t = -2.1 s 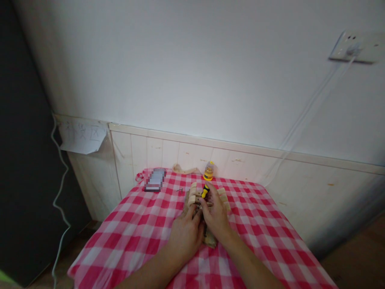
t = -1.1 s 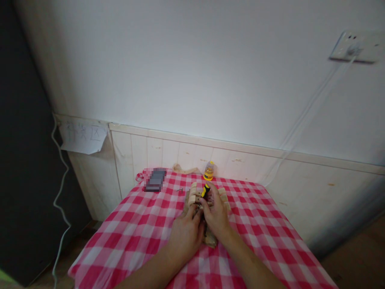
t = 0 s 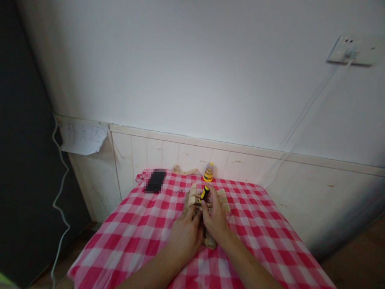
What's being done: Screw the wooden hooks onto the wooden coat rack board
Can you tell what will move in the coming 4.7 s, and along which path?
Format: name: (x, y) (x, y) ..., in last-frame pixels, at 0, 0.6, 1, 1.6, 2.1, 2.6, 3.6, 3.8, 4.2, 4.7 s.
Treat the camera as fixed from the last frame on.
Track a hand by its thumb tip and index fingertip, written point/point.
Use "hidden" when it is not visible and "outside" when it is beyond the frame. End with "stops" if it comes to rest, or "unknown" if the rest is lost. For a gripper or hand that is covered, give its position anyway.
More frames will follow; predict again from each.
left hand: (199, 221)/(204, 207) (200, 221)/(204, 208) (199, 221)/(204, 208) (170, 191)/(173, 187) (143, 184)/(150, 178) (146, 183)/(151, 175) (194, 205)/(193, 199) stops

